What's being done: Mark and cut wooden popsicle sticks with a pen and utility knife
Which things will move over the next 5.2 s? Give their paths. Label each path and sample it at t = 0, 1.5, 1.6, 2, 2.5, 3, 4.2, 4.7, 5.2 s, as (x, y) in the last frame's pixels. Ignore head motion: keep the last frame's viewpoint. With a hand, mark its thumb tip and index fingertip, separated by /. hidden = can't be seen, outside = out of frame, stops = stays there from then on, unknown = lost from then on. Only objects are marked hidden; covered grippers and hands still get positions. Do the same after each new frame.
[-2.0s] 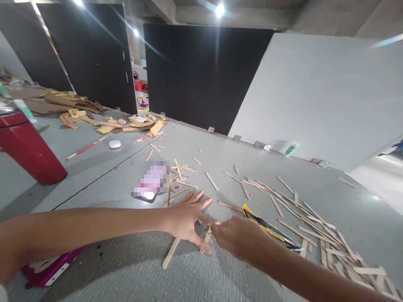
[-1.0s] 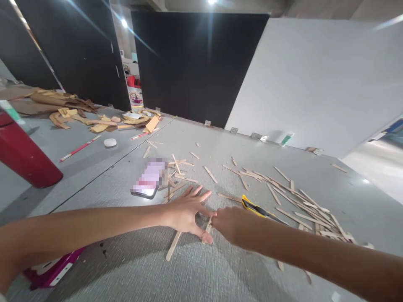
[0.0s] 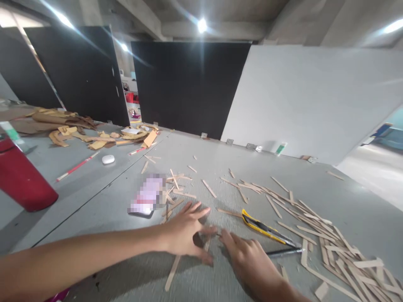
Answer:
short wooden popsicle stick: (207, 244) (203, 208) (203, 209) (205, 207) (207, 211) (207, 213) (212, 216) (206, 241) (206, 251)
slim metal utility knife: (220, 236) hidden hidden (227, 228) (227, 229) (227, 229) (226, 229) (225, 228) (244, 249)
left hand: (212, 274)/(217, 233) (197, 214)/(198, 216) (197, 214)/(198, 217) (198, 212)/(201, 218) (201, 215)/(202, 220) (200, 218)/(200, 222) (210, 221)/(207, 223) (201, 235)/(201, 240) (202, 241)/(198, 244)

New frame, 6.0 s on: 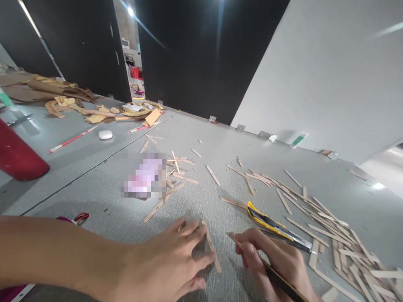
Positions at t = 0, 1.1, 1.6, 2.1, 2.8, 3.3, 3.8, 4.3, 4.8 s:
short wooden popsicle stick: (212, 249) (218, 250) (219, 254) (219, 253) (217, 251) stops
slim metal utility knife: hidden (255, 252) (250, 253) (253, 249) (253, 253) (247, 248) (253, 249) (255, 249) (249, 251)
left hand: (208, 280)/(213, 258) (213, 289)/(230, 261) (214, 294)/(238, 267) (215, 294)/(231, 262) (215, 293)/(228, 260) (213, 287)/(225, 258) (212, 286)/(229, 256) (213, 285)/(228, 257) (212, 278)/(228, 256)

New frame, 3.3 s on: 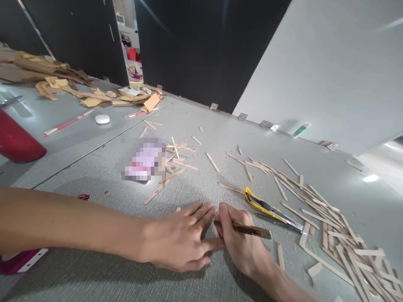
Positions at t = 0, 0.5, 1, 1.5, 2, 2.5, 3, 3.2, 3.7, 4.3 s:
short wooden popsicle stick: (216, 232) (216, 230) (216, 229) (216, 229) (216, 231) (214, 230) (208, 228) (208, 228) (207, 221) (206, 220)
slim metal utility knife: (245, 228) (251, 228) (252, 229) (247, 230) (248, 223) (246, 219) (242, 239) (225, 230) (220, 226) (214, 221)
left hand: (211, 260)/(223, 237) (210, 259)/(227, 235) (211, 259)/(226, 236) (210, 253)/(226, 235) (209, 257)/(226, 243) (205, 250)/(224, 247) (205, 242)/(210, 243) (210, 239)/(212, 229) (212, 244)/(208, 214) (217, 243)/(201, 212)
right hand: (215, 218)/(215, 225) (226, 202)/(223, 228) (226, 201)/(223, 227) (218, 213)/(223, 231) (220, 202)/(224, 228) (216, 223)/(220, 225) (225, 218)/(213, 229) (219, 229)/(216, 226) unknown

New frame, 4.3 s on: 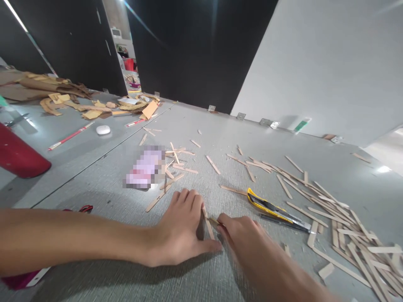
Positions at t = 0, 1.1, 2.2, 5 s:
short wooden popsicle stick: (208, 225) (213, 229) (213, 229) (209, 240)
left hand: (221, 248)/(203, 217) (218, 256)/(219, 226) (219, 263)/(221, 222) (207, 264)/(220, 215)

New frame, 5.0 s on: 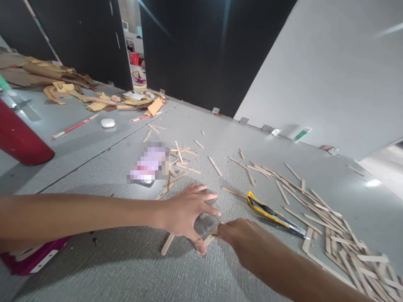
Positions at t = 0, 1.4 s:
short wooden popsicle stick: (210, 238) (201, 207)
left hand: (207, 261)/(221, 215) (199, 227)/(207, 212)

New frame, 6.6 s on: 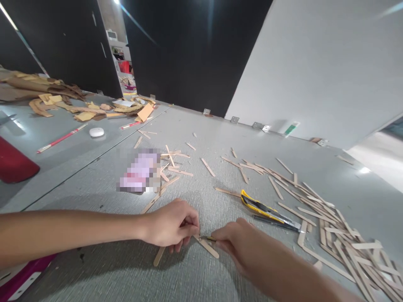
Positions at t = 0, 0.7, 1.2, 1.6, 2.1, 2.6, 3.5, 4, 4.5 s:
short wooden popsicle stick: (207, 247) (202, 257) (206, 254) (212, 253) (269, 154) (269, 154) (269, 154) (269, 154) (292, 140)
slim metal utility knife: (211, 242) (208, 239) (209, 238) (219, 241) (228, 212) (229, 214) (263, 213) (284, 212) (284, 212)
left hand: (204, 235)/(191, 240) (200, 233)/(191, 240) (199, 233)/(192, 241) (202, 233)/(197, 243) (192, 199)/(204, 188) (190, 203)/(202, 188) (193, 172)/(203, 171) unknown

